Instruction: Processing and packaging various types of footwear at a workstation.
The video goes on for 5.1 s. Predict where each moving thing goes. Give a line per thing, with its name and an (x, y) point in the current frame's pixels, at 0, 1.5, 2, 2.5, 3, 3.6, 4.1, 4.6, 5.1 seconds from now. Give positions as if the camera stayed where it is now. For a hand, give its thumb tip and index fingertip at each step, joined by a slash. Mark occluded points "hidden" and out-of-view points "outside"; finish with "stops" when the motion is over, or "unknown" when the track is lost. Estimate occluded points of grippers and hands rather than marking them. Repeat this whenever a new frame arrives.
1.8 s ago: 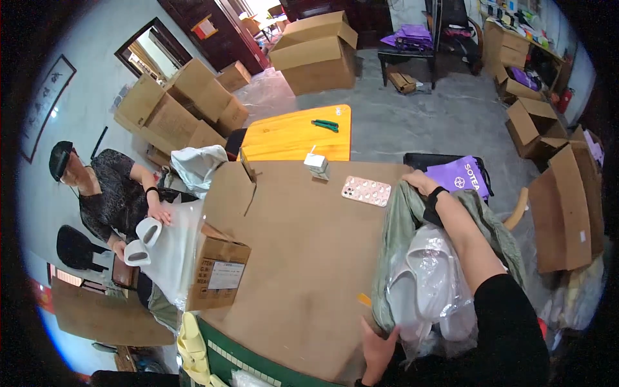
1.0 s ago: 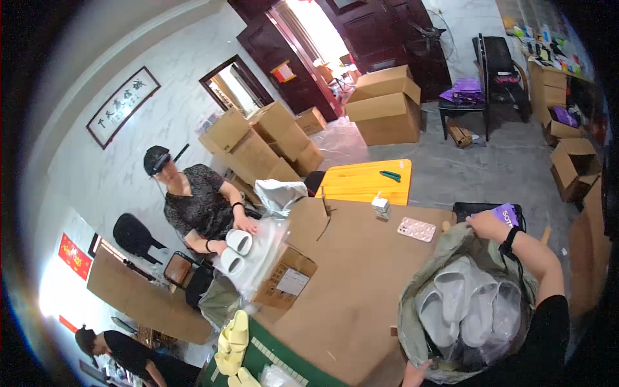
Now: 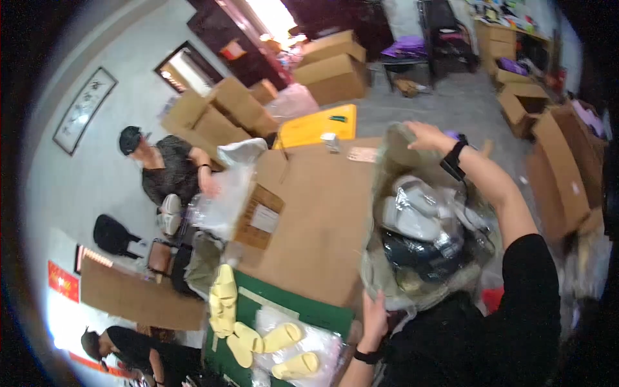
green woven sack of slippers: (427, 223) (441, 229) (440, 231) (424, 219) stops
pair of yellow slippers: (289, 352) (289, 352) (289, 352) (289, 352) (286, 355) (296, 353) (293, 359) outside outside
left hand: (381, 289)/(375, 281) (412, 295)/(407, 290) (408, 292)/(391, 285) (321, 354)/(303, 353) (310, 365)/(305, 366) (331, 377)/(315, 380) (333, 371)/(316, 373) (339, 369)/(335, 365) (345, 369)/(332, 364)
right hand: (407, 145)/(404, 123) (495, 258)/(482, 273) (487, 236)/(470, 249) (485, 247)/(475, 253) (338, 369)/(339, 361) (294, 344)/(288, 351) (306, 364)/(305, 357) (282, 375)/(292, 375) (293, 375)/(297, 375)

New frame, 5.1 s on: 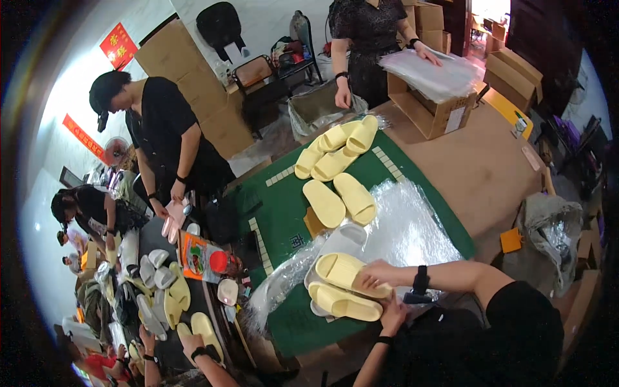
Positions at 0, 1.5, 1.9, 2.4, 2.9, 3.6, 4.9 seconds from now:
pair of yellow slippers: (339, 200) (346, 116) (384, 135) (399, 140) stops
pair of yellow slippers: hidden hidden (313, 277) (372, 225) (377, 154) (431, 159) (422, 162)
pair of gray slippers: hidden hidden hidden hidden (257, 264) (352, 202) (398, 112)
left hand: (406, 302)/(393, 290) (396, 315)/(386, 302) (398, 311)/(390, 298) (398, 308)/(393, 296) (392, 310)/(387, 299) (398, 306)/(392, 296) (395, 310)/(387, 301)
right hand: (361, 275)/(361, 278) (362, 124)/(356, 119) (373, 156)/(376, 149) (381, 245)/(373, 216) (376, 125)/(379, 119) (345, 216)/(346, 188) (439, 168)/(438, 170)

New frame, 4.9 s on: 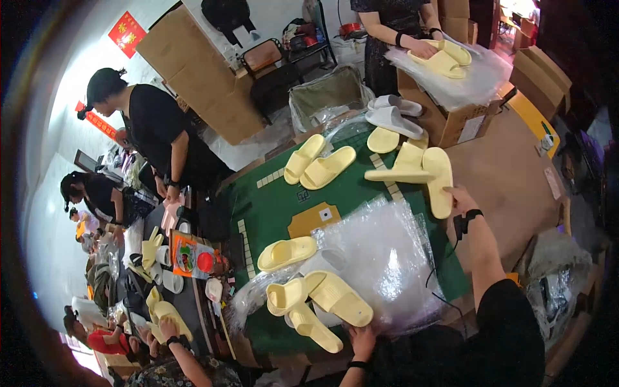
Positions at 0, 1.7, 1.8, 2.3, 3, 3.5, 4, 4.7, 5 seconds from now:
pair of yellow slippers: (324, 307) (325, 314) (323, 314) (340, 330) (390, 260) (392, 257) (414, 269) (432, 261) (438, 262)
pair of yellow slippers: (424, 179) (368, 140) stops
gray slipper: hidden hidden hidden hidden (331, 307) (317, 304) (304, 304) (310, 304) (310, 304)
stack of clear plastic bags: (382, 266) (382, 266) (382, 266) (382, 266) (382, 266) (382, 266) (382, 266) (392, 266) (404, 273)
left hand: (373, 329)/(366, 318) (375, 325)/(371, 313) (375, 325)/(369, 313) (376, 328)/(370, 314) (366, 323)/(347, 314) (317, 301)/(309, 294) (340, 296)/(316, 297) (373, 292)/(361, 283) (378, 294)/(374, 282)
right hand: (444, 187)/(443, 187) (334, 298)/(316, 286) (334, 300)/(318, 289) (358, 324)/(344, 299) (393, 276)/(386, 264) (385, 268)/(391, 259) (413, 271)/(417, 265) (426, 261)/(428, 254) (436, 261)/(438, 254)

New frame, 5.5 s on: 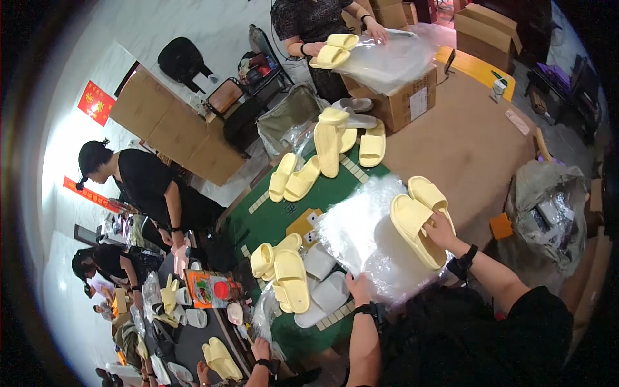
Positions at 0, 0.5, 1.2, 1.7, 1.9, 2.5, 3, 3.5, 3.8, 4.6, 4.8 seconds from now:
pair of yellow slippers: (423, 222) (438, 216) (440, 291) (435, 265) (434, 253) (427, 264) (424, 246) (412, 222) (431, 201) (448, 154) (448, 154)
stack of clear plastic bags: (379, 239) (380, 241) (392, 241) (392, 241) (392, 241) (392, 241) (392, 241) (392, 241) (392, 241) (383, 234) (382, 239)
clear plastic bag: hidden hidden hidden hidden hidden (380, 234) (384, 239) (403, 214) (432, 214) (453, 162) (453, 162)
left hand: (364, 275)/(360, 271) (361, 275)/(346, 279) (392, 283)/(388, 272) (392, 274)/(388, 264) (396, 276)/(393, 263) (383, 277)/(373, 269) (394, 271)/(388, 262) (415, 268)/(416, 258) (438, 275)/(442, 266) (408, 279)/(400, 266) (403, 281)/(394, 269)
right hand: (424, 225)/(424, 215) (441, 218)/(440, 208) (453, 287)/(446, 290) (440, 268)/(432, 266) (438, 260)/(435, 254) (430, 269)/(428, 266) (425, 256)/(427, 252) (418, 235)/(419, 223) (423, 216)/(428, 199) (457, 213)/(456, 204) (423, 215)/(422, 194)

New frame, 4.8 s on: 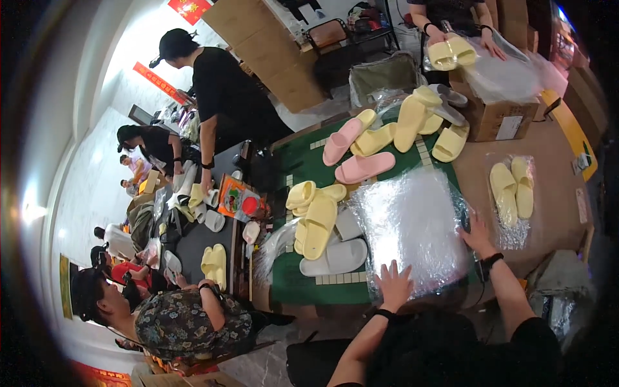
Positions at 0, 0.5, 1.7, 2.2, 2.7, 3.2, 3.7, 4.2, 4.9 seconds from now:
stack of clear plastic bags: (414, 232) (403, 238) (400, 228) stops
pair of yellow slippers: (313, 219) (313, 219) (421, 232) (430, 243) (434, 240) (439, 238) (440, 234) (440, 233) (430, 271)
left hand: (409, 282)/(408, 266) (356, 251)/(342, 238) (417, 251)/(415, 246) (415, 281)/(413, 274) (407, 291)/(412, 275) (410, 285)/(415, 273) (413, 290)/(416, 274) (404, 286)/(411, 274) (404, 276)/(405, 260)
right hand: (460, 232)/(469, 213) (455, 245)/(465, 233) (405, 285)/(402, 275) (427, 253)/(427, 243) (421, 232)/(421, 217) (454, 216)/(451, 210) (448, 227)/(447, 227) (447, 228)/(446, 222) (437, 260)/(432, 258)

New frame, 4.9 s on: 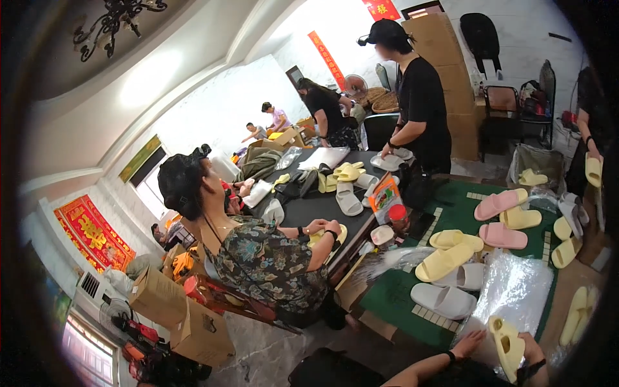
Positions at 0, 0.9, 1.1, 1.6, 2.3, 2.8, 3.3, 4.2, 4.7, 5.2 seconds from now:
pair of yellow slippers: (508, 346) (509, 351) (496, 358) (496, 361) (512, 344) (507, 335) (518, 313) (556, 315) (570, 314) (570, 314)
clear plastic bag: hidden hidden hidden (509, 304) (507, 309) (511, 314) (514, 314) (558, 315) (569, 321) (569, 321)
left hand: (474, 347)/(484, 334) (478, 339)/(479, 334) (478, 336)/(480, 332) (484, 334)/(486, 328) (491, 344)/(505, 328) (492, 352)/(508, 339) (503, 359)/(514, 354) (505, 333)/(511, 317) (477, 343)/(481, 335) (468, 343)/(474, 332)
right hand: (512, 343)/(509, 340) (499, 355)/(497, 355) (507, 357)/(506, 356) (503, 362)/(504, 360) (509, 347)/(516, 337) (508, 335)/(510, 334) (520, 315)/(527, 309) (578, 300)/(574, 301) (536, 328)/(552, 321) (468, 344)/(471, 340)

